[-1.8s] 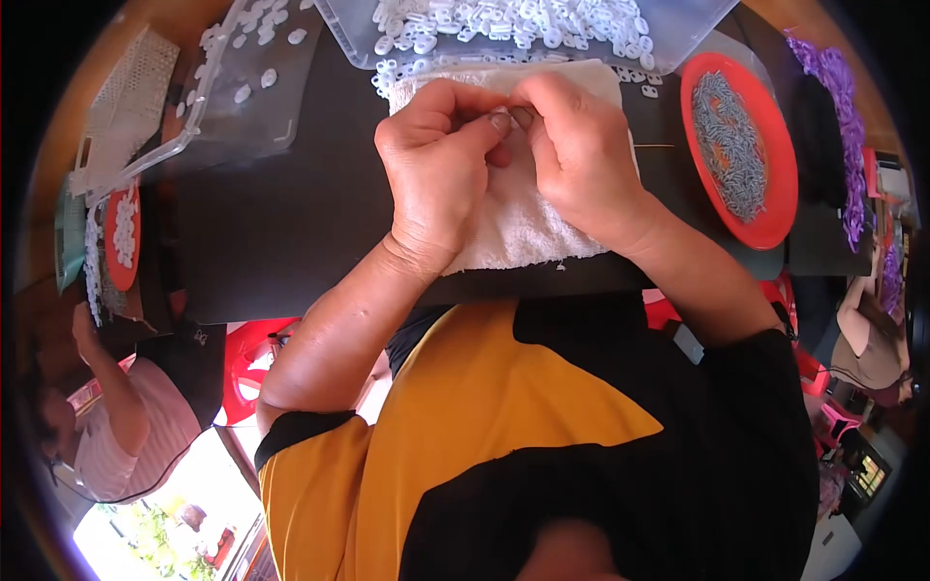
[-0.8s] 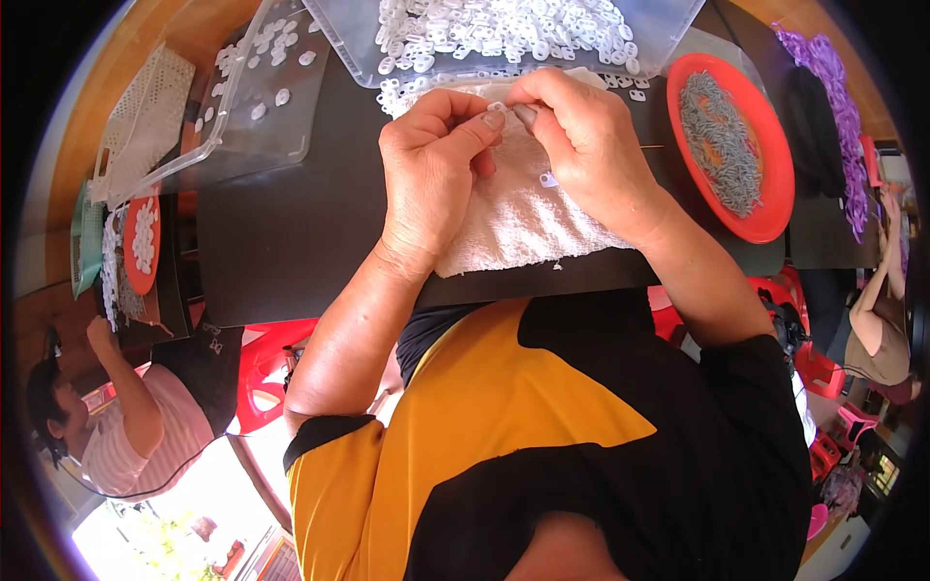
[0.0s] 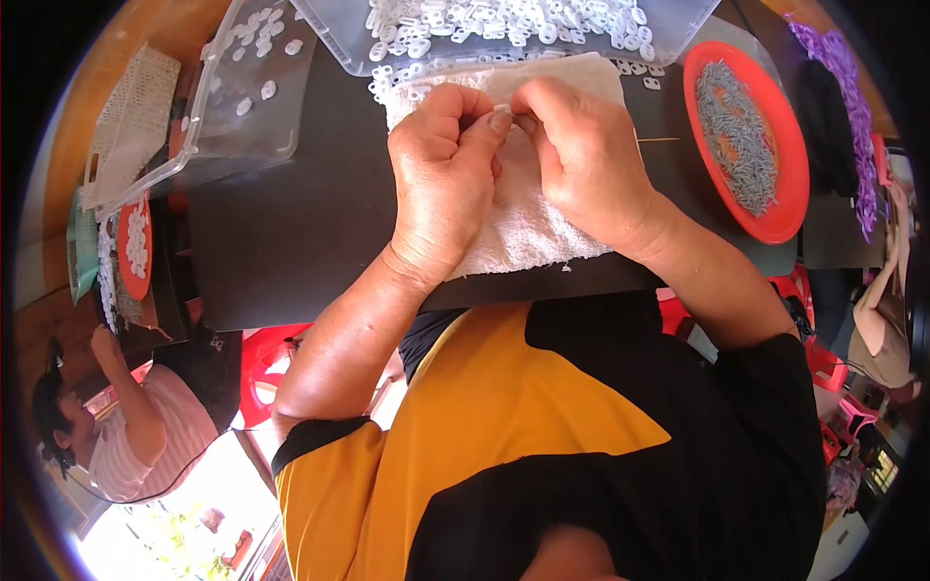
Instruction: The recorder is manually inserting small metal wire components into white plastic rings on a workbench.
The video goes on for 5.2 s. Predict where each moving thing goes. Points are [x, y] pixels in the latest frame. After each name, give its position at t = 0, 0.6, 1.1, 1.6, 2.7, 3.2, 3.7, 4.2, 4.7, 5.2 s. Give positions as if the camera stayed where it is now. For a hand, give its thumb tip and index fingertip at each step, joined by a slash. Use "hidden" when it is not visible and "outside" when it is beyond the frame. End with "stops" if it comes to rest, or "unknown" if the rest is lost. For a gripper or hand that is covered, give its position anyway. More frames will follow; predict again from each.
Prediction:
white plastic ring base: [503, 110] [501, 107] [501, 102] [477, 75] [484, 84] [495, 87] [496, 88] [510, 57] [520, 53] [525, 59]
white plastic two-hole cap: hidden hidden hidden hidden hidden hidden [576, 131] [554, 43] stops
left hand: [502, 114]/[501, 120] [504, 113]/[499, 120] [503, 107]/[499, 115] [475, 80]/[480, 87] [480, 90]/[486, 91] [493, 91]/[495, 90] [494, 95]/[495, 96] [503, 62]/[504, 66] [514, 58]/[517, 65] [519, 65]/[518, 69]
right hand: [542, 117]/[523, 107] [539, 110]/[525, 103] [533, 108]/[520, 97] [585, 36]/[575, 28] [629, 106]/[618, 101] [590, 130]/[587, 117] [589, 134]/[583, 120] [571, 41]/[551, 41] [570, 42]/[555, 35] [562, 50]/[558, 46]

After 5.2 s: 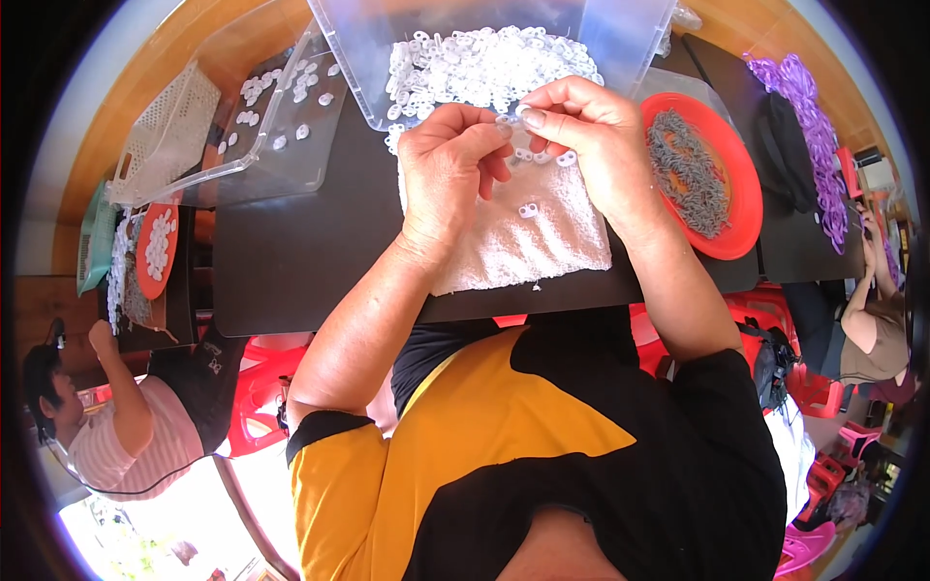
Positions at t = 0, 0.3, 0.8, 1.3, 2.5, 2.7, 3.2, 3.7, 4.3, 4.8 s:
white plastic ring base: [504, 122] [513, 124] [510, 128] [511, 123] [603, 197] [627, 225] [626, 222] [629, 223] [628, 211] [593, 204]
white plastic two-hole cap: [523, 112] [522, 114] [519, 119] [517, 114] [602, 195] [626, 224] [625, 221] [628, 220] [626, 209] [592, 203]
left hand: [499, 126]/[500, 130] [509, 127]/[509, 132] [511, 128]/[510, 134] [508, 127]/[510, 133] [532, 142]/[534, 151] [544, 152]/[543, 161] [551, 160]/[548, 167] [560, 169]/[559, 175] [563, 180]/[561, 181] [585, 225]/[592, 198]
right hand: [530, 113]/[528, 110] [534, 113]/[527, 110] [527, 121]/[520, 116] [530, 116]/[520, 117] [610, 194]/[613, 190] [635, 219]/[636, 219] [633, 220]/[635, 215] [632, 218]/[635, 217] [627, 209]/[630, 217] [606, 193]/[603, 207]

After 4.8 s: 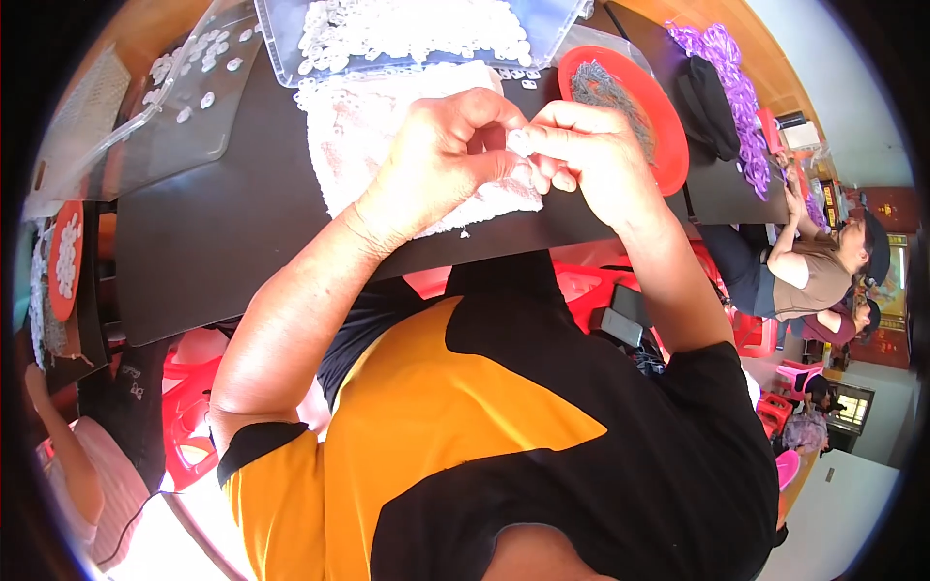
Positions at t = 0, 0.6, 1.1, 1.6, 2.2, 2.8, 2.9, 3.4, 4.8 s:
white plastic ring base: [519, 142] [465, 88] hidden hidden hidden hidden hidden hidden hidden
white plastic two-hole cap: [517, 141] [463, 86] hidden hidden hidden hidden hidden hidden hidden
white plastic ring base: hidden hidden hidden hidden [428, 72] [449, 86] [449, 88] [452, 124] [447, 117]
left hand: [511, 164]/[518, 136] [477, 113]/[458, 92] [193, 10]/[173, 2] [435, 99]/[435, 91] [420, 82]/[421, 78] [443, 88]/[439, 86] [442, 94]/[437, 92] [448, 129]/[455, 121] [439, 120]/[440, 116]
right hand: [533, 130]/[529, 145] [548, 106]/[552, 114] [514, 108]/[509, 98] [465, 132]/[468, 121] [443, 80]/[446, 84] [455, 73]/[448, 95] [455, 81]/[452, 100] [553, 141]/[554, 128] [594, 91]/[598, 89]

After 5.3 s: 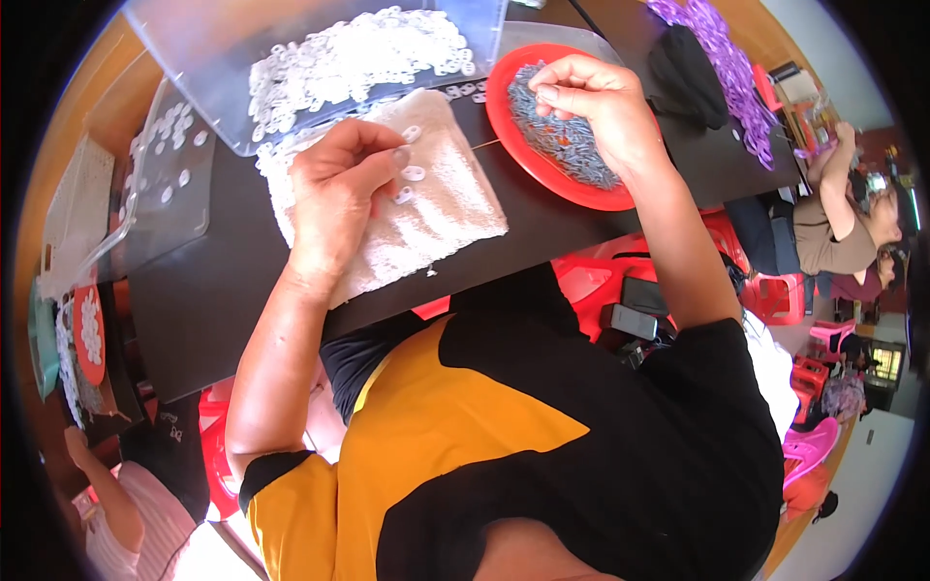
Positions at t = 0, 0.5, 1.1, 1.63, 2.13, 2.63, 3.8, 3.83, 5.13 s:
white plastic ring base: [403, 151] [384, 121] [380, 115] [379, 127] [377, 122] [371, 115] [362, 116] [362, 117] [374, 119]
white plastic two-hole cap: [411, 134] [411, 134] hidden hidden hidden hidden [425, 130] [423, 130] [398, 110]
small metal wire spring: [533, 92] [384, 111] [382, 108] [381, 124] [380, 119] [377, 110] hidden hidden hidden
left hand: [401, 157]/[402, 149] [373, 122]/[378, 119] [368, 121]/[371, 116] [375, 128]/[377, 126] [368, 126]/[370, 123] [365, 120]/[370, 123] [359, 119]/[363, 118] [359, 119]/[363, 120] [368, 122]/[371, 122]
right hand: [545, 92]/[537, 88] [397, 112]/[392, 108] [395, 108]/[391, 110] [389, 122]/[387, 123] [400, 119]/[395, 113] [392, 116]/[389, 112] [442, 131]/[429, 124] [440, 130]/[428, 124] [402, 108]/[391, 96]

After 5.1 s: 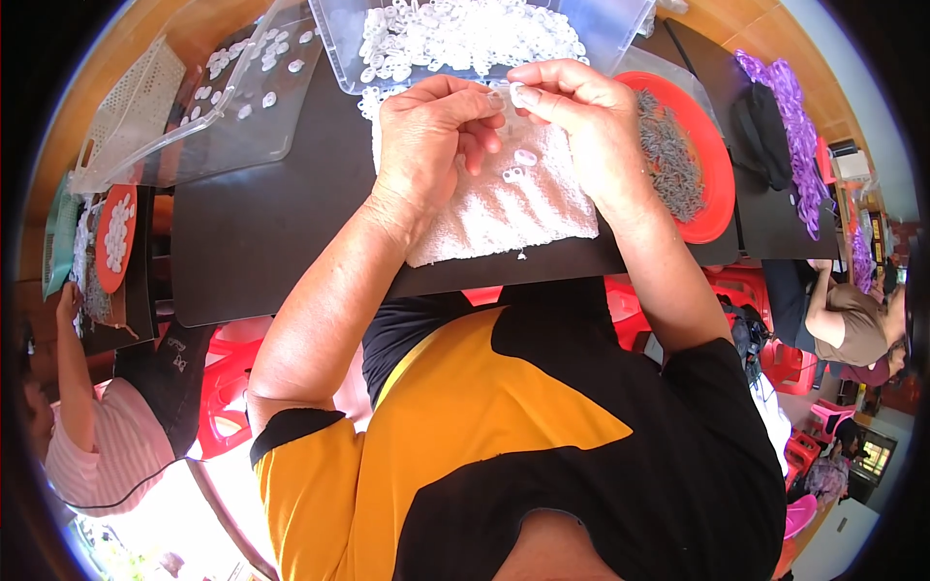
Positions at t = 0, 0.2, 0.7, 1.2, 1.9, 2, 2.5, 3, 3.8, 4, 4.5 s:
white plastic ring base: [496, 96] [501, 98] [508, 100] [506, 106] [511, 107] [512, 109] [513, 112] [516, 109] [556, 135] [554, 128] [537, 122]
white plastic two-hole cap: [517, 94] [511, 98] [519, 95] [512, 99] [518, 102] [518, 103] [521, 105] [523, 106] [561, 131] [557, 123] [540, 115]
left hand: [491, 97]/[491, 98] [494, 98]/[493, 100] [504, 102]/[505, 109] [508, 109]/[505, 116] [511, 110]/[507, 117] [514, 113]/[509, 119] [516, 115]/[513, 122] [513, 111]/[512, 118] [544, 135]/[542, 142] [542, 129]/[539, 136] [532, 125]/[532, 129]
right hand: [527, 94]/[516, 79] [521, 96]/[509, 81] [535, 92]/[523, 84] [522, 98]/[512, 101] [528, 104]/[521, 103] [529, 103]/[523, 101] [527, 105]/[523, 104] [537, 101]/[526, 101] [575, 123]/[561, 125] [589, 111]/[567, 111] [544, 113]/[537, 111]

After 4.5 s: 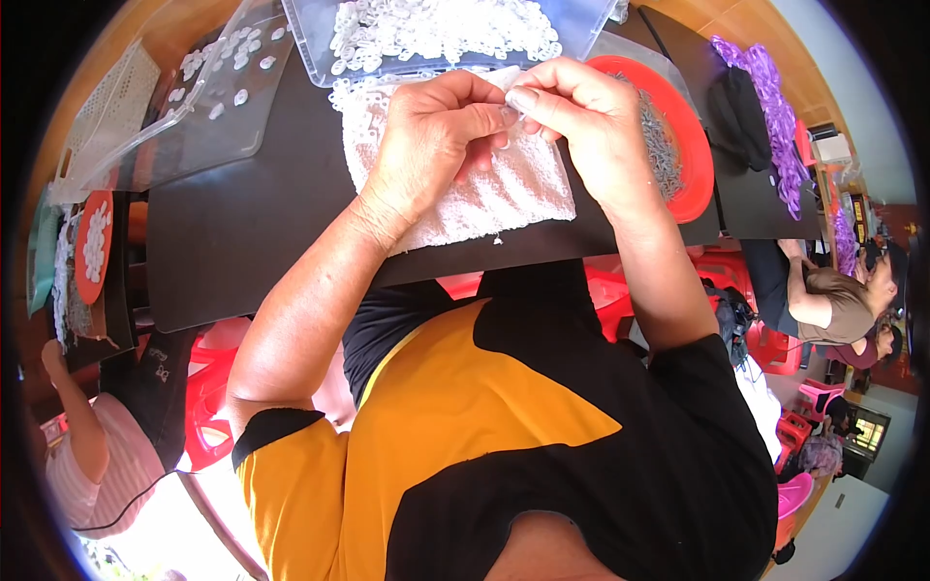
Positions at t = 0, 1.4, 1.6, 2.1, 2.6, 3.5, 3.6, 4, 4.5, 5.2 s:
white plastic ring base: [513, 106] [490, 101] [489, 101] [488, 103] [490, 111] [492, 99] [493, 99] [494, 104] [493, 99] [582, 188]
white plastic two-hole cap: [516, 99] [505, 83] [503, 84] [498, 97] [496, 103] [504, 92] [503, 92] [505, 95] [499, 93] [581, 185]
left hand: [508, 109]/[508, 114] [494, 104]/[490, 112] [487, 105]/[486, 114] [485, 105]/[485, 114] [486, 114]/[484, 121] [492, 100]/[488, 111] [493, 102]/[489, 112] [495, 109]/[496, 114] [495, 104]/[489, 113] [491, 108]/[490, 109]
right hand: [520, 96]/[513, 95] [518, 82]/[511, 81] [516, 84]/[508, 83] [515, 92]/[498, 92] [509, 101]/[497, 104] [519, 90]/[507, 93] [518, 90]/[507, 93] [520, 90]/[508, 96] [509, 93]/[503, 99] [593, 187]/[598, 182]

